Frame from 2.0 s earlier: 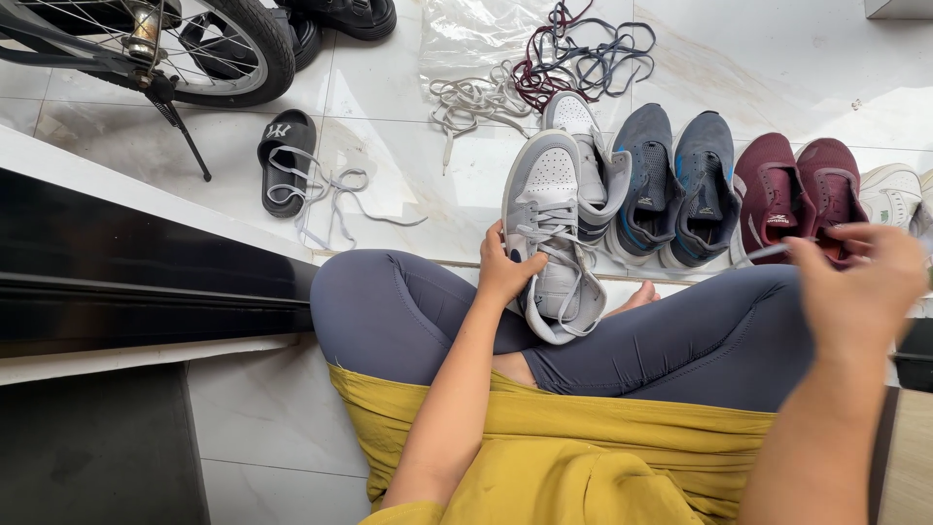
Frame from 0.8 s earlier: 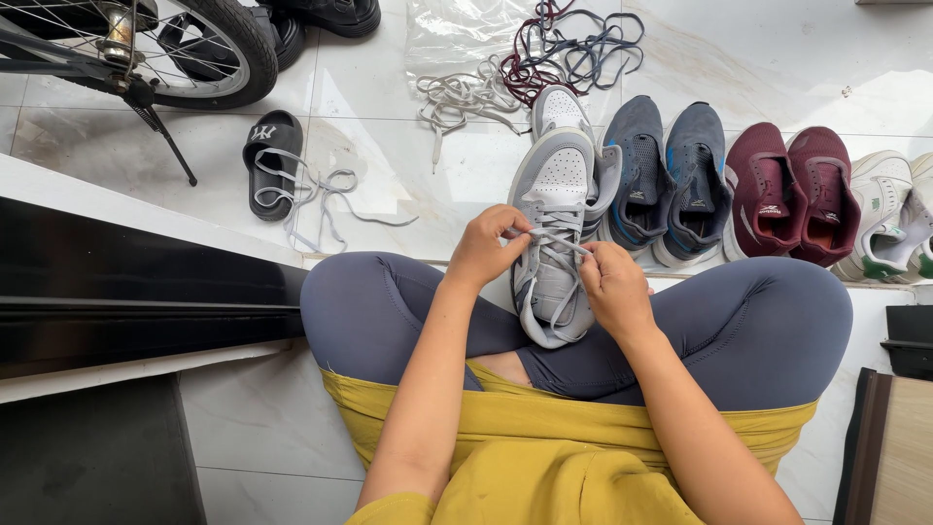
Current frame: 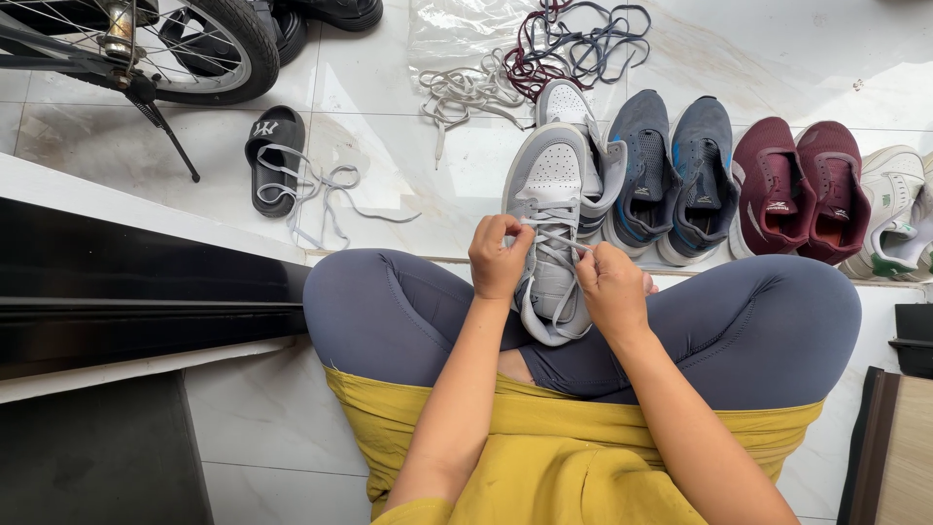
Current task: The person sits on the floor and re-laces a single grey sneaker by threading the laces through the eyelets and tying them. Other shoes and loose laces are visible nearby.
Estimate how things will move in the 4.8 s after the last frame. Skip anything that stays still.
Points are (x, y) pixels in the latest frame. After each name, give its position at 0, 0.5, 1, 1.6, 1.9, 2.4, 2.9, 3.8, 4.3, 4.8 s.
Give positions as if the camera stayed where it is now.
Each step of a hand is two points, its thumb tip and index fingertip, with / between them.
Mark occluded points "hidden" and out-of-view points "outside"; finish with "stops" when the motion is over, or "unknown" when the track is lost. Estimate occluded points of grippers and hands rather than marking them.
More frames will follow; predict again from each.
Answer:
left hand: (525, 226)/(516, 229) (537, 248)/(506, 202) (541, 246)/(529, 229) (550, 246)/(538, 228) (551, 247)/(522, 211) (537, 246)/(502, 201) (538, 246)/(540, 205) (538, 248)/(540, 210) (537, 245)/(522, 207) (536, 244)/(523, 225)
right hand: (583, 253)/(589, 264) (606, 249)/(596, 263) (603, 229)/(618, 250) (644, 224)/(633, 254) (643, 226)/(634, 257) (582, 238)/(592, 223) (562, 229)/(564, 224) (566, 231)/(564, 213) (567, 242)/(583, 231) (566, 244)/(579, 237)

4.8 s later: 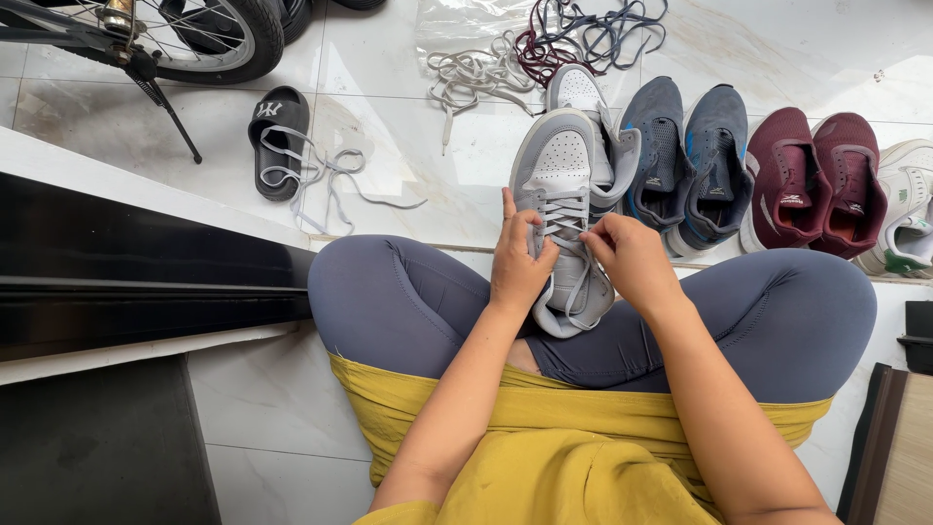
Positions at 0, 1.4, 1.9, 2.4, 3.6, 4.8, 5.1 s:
grey shoelace: (566, 227) (616, 219) (592, 222) (566, 226) (568, 223) (615, 231) (617, 226)
left hand: (550, 240)/(538, 220) (542, 238)/(528, 224) (541, 239)/(529, 225) (541, 239)/(534, 226) (547, 238)/(533, 221) (536, 239)/(532, 230) (543, 245)/(567, 229)
right hand: (581, 241)/(595, 234) (922, 238)/(917, 245) unknown

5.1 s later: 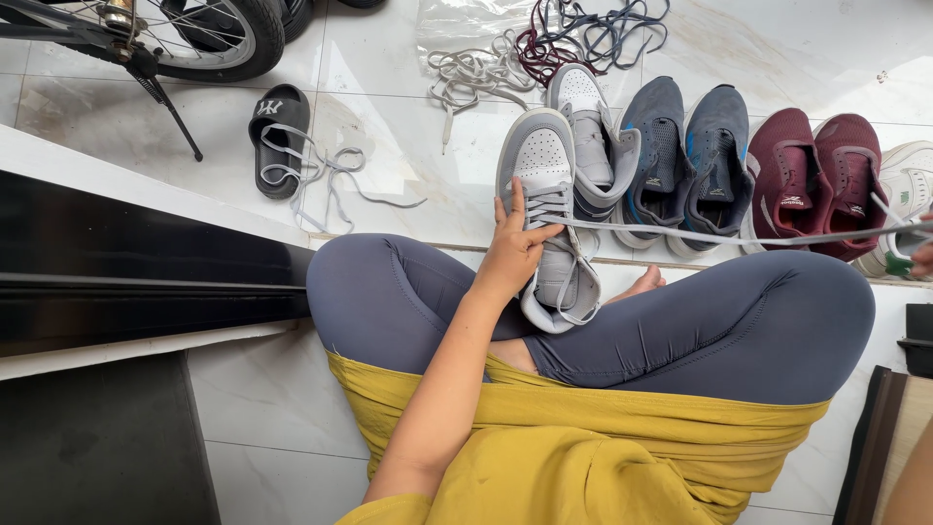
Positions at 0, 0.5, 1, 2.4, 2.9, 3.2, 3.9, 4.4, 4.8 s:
grey and white sneaker: (547, 219) (555, 220) (552, 218) (543, 218) (544, 220) (549, 218) (564, 220) stops
grey shoelace: (612, 226) (568, 212) (561, 215) (551, 214) (552, 215) (560, 215) (541, 229) (579, 218) (546, 225)
left hand: (538, 244)/(562, 228) (541, 239)/(500, 176) (537, 239)/(560, 223) (533, 244)/(559, 223) (535, 244)/(559, 222) (563, 232)/(559, 230) (275, 275)/(268, 273) (567, 236)/(564, 223) (445, 245)/(439, 243)
right hand: (885, 205)/(861, 220) (645, 186)/(657, 166) (597, 214)/(590, 207) (581, 221)/(588, 215) (570, 232)/(577, 206) (575, 253)/(580, 208) (596, 253)/(635, 199) (590, 252)/(627, 200) (588, 253)/(625, 200)

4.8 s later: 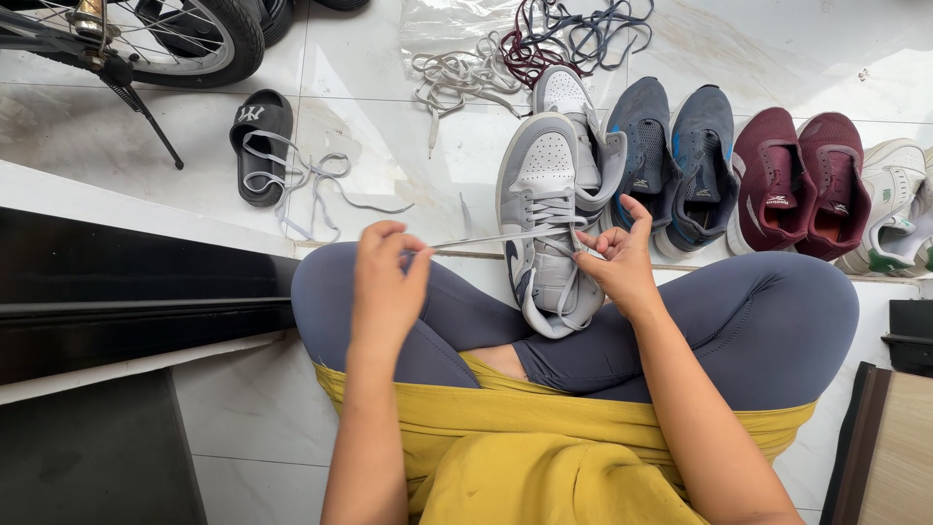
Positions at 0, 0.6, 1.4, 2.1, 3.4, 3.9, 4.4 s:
grey shoelace: (535, 230) (528, 231) (533, 226) (549, 227) (549, 226) (536, 217) (550, 218)
left hand: (431, 254)/(425, 252) (389, 241)/(386, 240) (459, 240)/(453, 217) (539, 242)/(527, 248) (541, 249)/(539, 241) (394, 205)/(399, 195) (368, 203)/(377, 209)
right hand: (578, 257)/(614, 203) (578, 256)/(578, 227) (575, 254)/(563, 239) (574, 257)/(565, 249) (545, 255)/(548, 229) (613, 220)/(584, 219) (633, 216)/(600, 208)

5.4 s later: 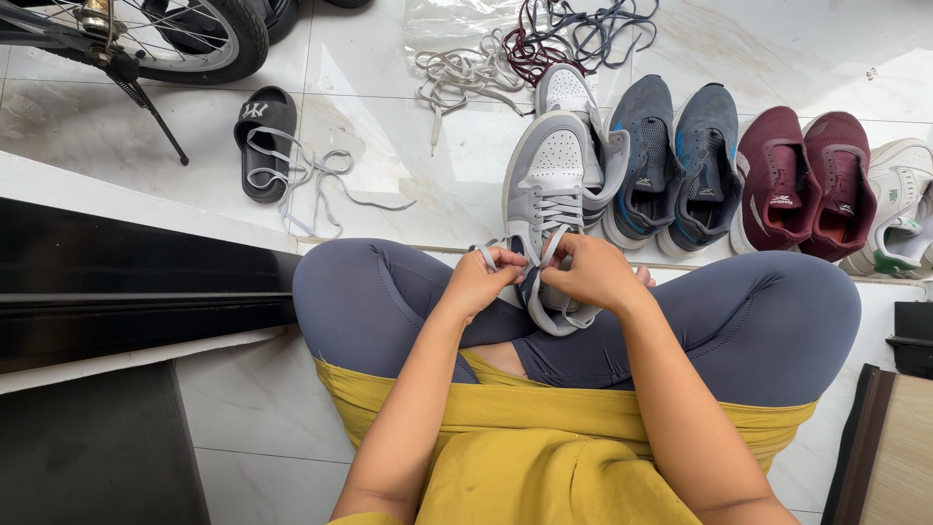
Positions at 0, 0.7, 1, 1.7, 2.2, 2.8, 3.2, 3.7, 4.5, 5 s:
grey shoelace: (548, 230) (544, 222) (545, 222) (546, 222) (596, 234) (558, 227) (552, 235) (554, 236) (567, 243) (565, 241)
left hand: (517, 268)/(525, 264) (524, 241)/(524, 227) (531, 240)/(526, 210) (551, 257)/(530, 239) (549, 256)/(520, 245) (547, 258)/(531, 244) (536, 240)/(521, 235) (517, 232)/(524, 234) (534, 255)/(538, 239) (533, 260)/(541, 222)
right hand: (550, 275)/(548, 264) (560, 249)/(551, 241) (546, 247)/(543, 235) (549, 252)/(551, 245) (850, 209)/(849, 211) (755, 224)/(767, 208) (578, 250)/(594, 253) (598, 253)/(599, 261) (700, 265)/(706, 265) (648, 245)/(651, 213)

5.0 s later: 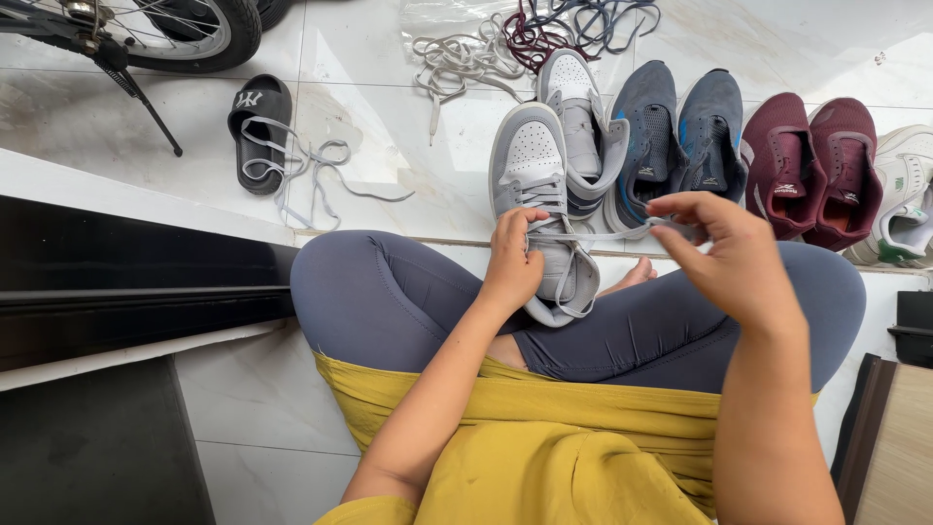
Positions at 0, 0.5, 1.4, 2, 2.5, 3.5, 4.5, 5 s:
grey shoelace: (563, 233) (562, 231) (557, 218) (520, 190) (494, 214) (551, 208) (560, 216) (559, 217)
left hand: (531, 252)/(539, 214) (518, 221)/(541, 214) (560, 200)/(564, 212) (481, 49)/(525, 81) outside (551, 233)/(553, 230) (561, 235)/(560, 237) (564, 234)/(562, 238)
right hand: (647, 237)/(650, 204) (621, 226)/(633, 185) (571, 260)/(590, 238) (573, 256)/(576, 246) (570, 252)/(582, 239) (579, 247)/(577, 239) (586, 235)/(586, 230) (583, 235)/(584, 228)

